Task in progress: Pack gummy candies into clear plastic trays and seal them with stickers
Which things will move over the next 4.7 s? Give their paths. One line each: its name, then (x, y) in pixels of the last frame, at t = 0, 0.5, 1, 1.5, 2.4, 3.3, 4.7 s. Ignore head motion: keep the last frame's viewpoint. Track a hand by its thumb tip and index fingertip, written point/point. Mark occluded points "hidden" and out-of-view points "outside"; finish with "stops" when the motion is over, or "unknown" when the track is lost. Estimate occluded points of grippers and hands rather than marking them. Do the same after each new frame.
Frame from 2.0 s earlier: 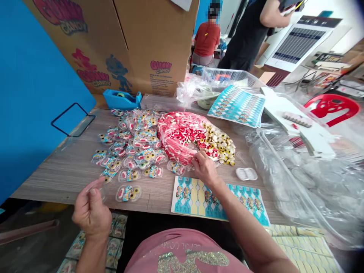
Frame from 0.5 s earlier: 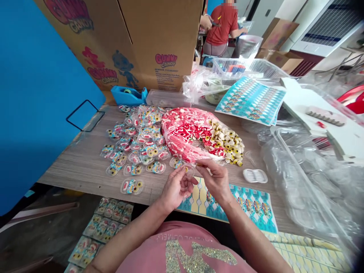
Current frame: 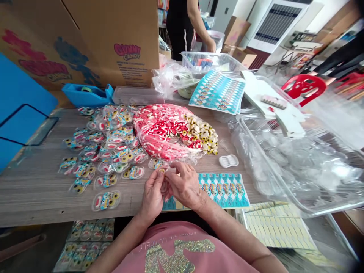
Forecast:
clear plastic tray: (163, 177) (164, 178) (161, 178) (166, 176) (151, 186) (145, 187) (152, 181)
yellow eyeball gummy: (162, 171) (162, 171) (158, 171) (165, 171) (149, 178) (142, 180) (148, 178)
yellow eyeball gummy: hidden (166, 175) (163, 174) (160, 176) (154, 181) (148, 183) (154, 179)
red and white teeth gummy: hidden hidden (186, 142) (175, 156) (150, 191) (143, 194) hidden
clear plastic tray lid: (229, 161) (229, 161) (229, 161) (229, 161) (229, 161) hidden (171, 194)
left hand: (166, 172)/(169, 170) (165, 171)/(167, 169) (155, 168)/(163, 166) (164, 168)/(171, 167) (149, 176)/(153, 169) (141, 180)/(149, 174) (163, 187)/(160, 178)
right hand: (167, 177)/(165, 177) (189, 146)/(186, 149) (186, 137)/(185, 141) (164, 185)/(165, 185) (171, 179)/(170, 172) unknown

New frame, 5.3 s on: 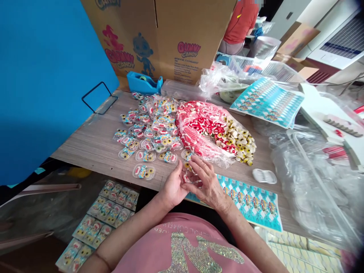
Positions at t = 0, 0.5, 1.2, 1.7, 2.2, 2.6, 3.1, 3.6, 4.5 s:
clear plastic tray: (189, 174) (190, 174) (182, 180) (187, 168) (186, 160) (185, 161) (186, 162) (187, 161) (193, 170)
yellow eyeball gummy: (187, 167) (184, 170) (181, 174) (185, 162) (184, 157) hidden hidden hidden (192, 166)
yellow eyeball gummy: hidden hidden (186, 179) (190, 166) (189, 161) hidden hidden hidden (196, 169)
clear plastic tray lid: (191, 175) (190, 174) (183, 180) (188, 168) (187, 160) (186, 161) (187, 161) (188, 161) (195, 171)
left hand: (182, 159)/(193, 161) (188, 165)/(194, 171) (186, 176)/(189, 181) (190, 161)/(193, 166) (188, 157)/(191, 163) (187, 157)/(191, 165) (188, 158)/(191, 164) (187, 158)/(191, 166) (198, 168)/(199, 172)
right hand: (185, 184)/(187, 162) (185, 184)/(189, 163) (203, 174)/(202, 170) (204, 171)/(200, 173) (206, 174)/(201, 176) (205, 170)/(201, 173) (205, 170)/(202, 173) (204, 169)/(200, 172) (212, 181)/(209, 175)

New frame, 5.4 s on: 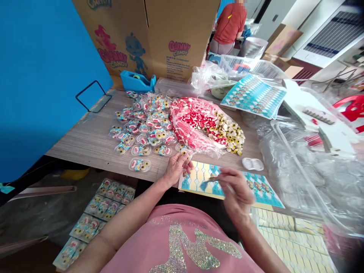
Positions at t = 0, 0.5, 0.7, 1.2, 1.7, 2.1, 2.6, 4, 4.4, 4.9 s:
clear plastic tray: (185, 155) (208, 177) (205, 178) (206, 180) (197, 176) (196, 173) (193, 167) (192, 166) (192, 163) (189, 162)
clear plastic tray lid: (185, 155) (208, 177) (205, 178) (206, 180) (197, 176) (196, 173) (193, 167) (192, 166) (192, 163) (189, 162)
blue sticker label: (210, 181) (213, 149) (209, 154) (216, 153) (201, 174) (199, 172) (195, 165) (193, 166) (193, 162) (189, 159)
left hand: (188, 153)/(189, 159) (211, 182)/(206, 154) (210, 186)/(205, 160) (203, 182)/(202, 186) (200, 175)/(195, 177) (199, 170)/(194, 175) (197, 163)/(193, 169) (194, 162)/(189, 169) (195, 162)/(187, 168) (191, 166)/(186, 174)
right hand: (224, 179)/(221, 181) (221, 152)/(219, 152) (216, 157)/(214, 157) (224, 155)/(222, 154) (204, 177)/(206, 181) (203, 170)/(203, 174) (199, 163)/(200, 168) (197, 163)/(199, 168) (195, 162)/(197, 164) (194, 161)/(191, 160)

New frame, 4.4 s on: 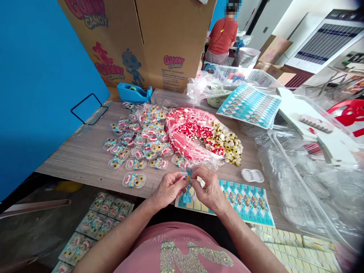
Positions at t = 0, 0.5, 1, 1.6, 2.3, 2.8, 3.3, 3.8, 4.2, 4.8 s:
clear plastic tray: (188, 180) (185, 179) (186, 182) (189, 180) (177, 169) (180, 171) (155, 121) hidden hidden hidden
clear plastic tray lid: (188, 180) (185, 179) (186, 182) (189, 180) (177, 169) (180, 171) (155, 121) hidden hidden hidden
blue sticker label: (189, 179) (185, 176) (188, 182) (187, 180) (176, 173) (179, 173) (155, 123) hidden hidden hidden
left hand: (191, 179)/(183, 185) (187, 183)/(182, 192) (184, 186)/(180, 187) (188, 188)/(189, 184) (178, 176)/(179, 173) (180, 174)/(180, 178) (156, 127)/(151, 134) (157, 104)/(153, 105) (124, 147)/(115, 130) (144, 171)/(134, 151)
right hand: (192, 178)/(193, 181) (191, 178)/(186, 177) (186, 187)/(185, 185) (188, 183)/(191, 185) (185, 172)/(180, 173) (185, 178)/(180, 171) (205, 165)/(202, 164) (200, 171)/(198, 175) (210, 178)/(206, 181) (217, 172)/(214, 173)

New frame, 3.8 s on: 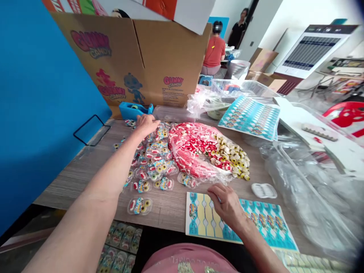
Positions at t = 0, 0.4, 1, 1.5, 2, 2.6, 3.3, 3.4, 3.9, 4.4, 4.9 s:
clear plastic tray: (264, 190) (264, 190) (264, 190) (259, 186) (267, 187) (173, 209) (180, 194) (184, 194) (199, 189) (193, 194) (191, 195)
left hand: (158, 120)/(155, 122) (128, 170)/(118, 155) (149, 192)/(138, 173) (142, 196)/(136, 182) (175, 200)/(171, 184) (176, 197)/(172, 187) (181, 184)/(183, 182) (187, 182)/(189, 180) (197, 176)/(202, 177) (187, 174)/(198, 185) (186, 177)/(197, 186)
right hand: (209, 189)/(207, 193) (219, 196)/(216, 199) (227, 189)/(223, 190) (264, 185)/(262, 189) (267, 191)/(261, 194) (195, 179)/(193, 184) (214, 157)/(215, 161) (214, 158)/(216, 162) (214, 160)/(213, 162) (192, 183)/(186, 185) (194, 185)/(188, 183)

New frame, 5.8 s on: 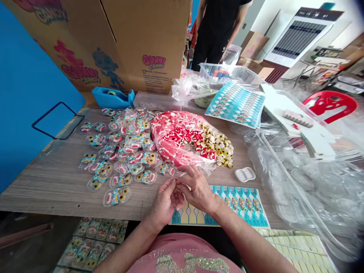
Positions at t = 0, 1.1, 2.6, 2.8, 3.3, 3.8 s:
clear plastic tray: (176, 193) (169, 188) (173, 190) (171, 190) (175, 188) (174, 187)
red and white teeth gummy: hidden (195, 153) (170, 197) (169, 197) (173, 195) (172, 194)
left hand: (178, 180)/(180, 183) (162, 178)/(172, 175) (176, 182)/(177, 176) (175, 181)/(175, 176) (180, 182)/(178, 174) (181, 181)/(177, 173)
right hand: (180, 183)/(175, 185) (197, 155)/(194, 155) (246, 177)/(242, 167) (254, 179)/(248, 167) (291, 193)/(281, 167) unknown

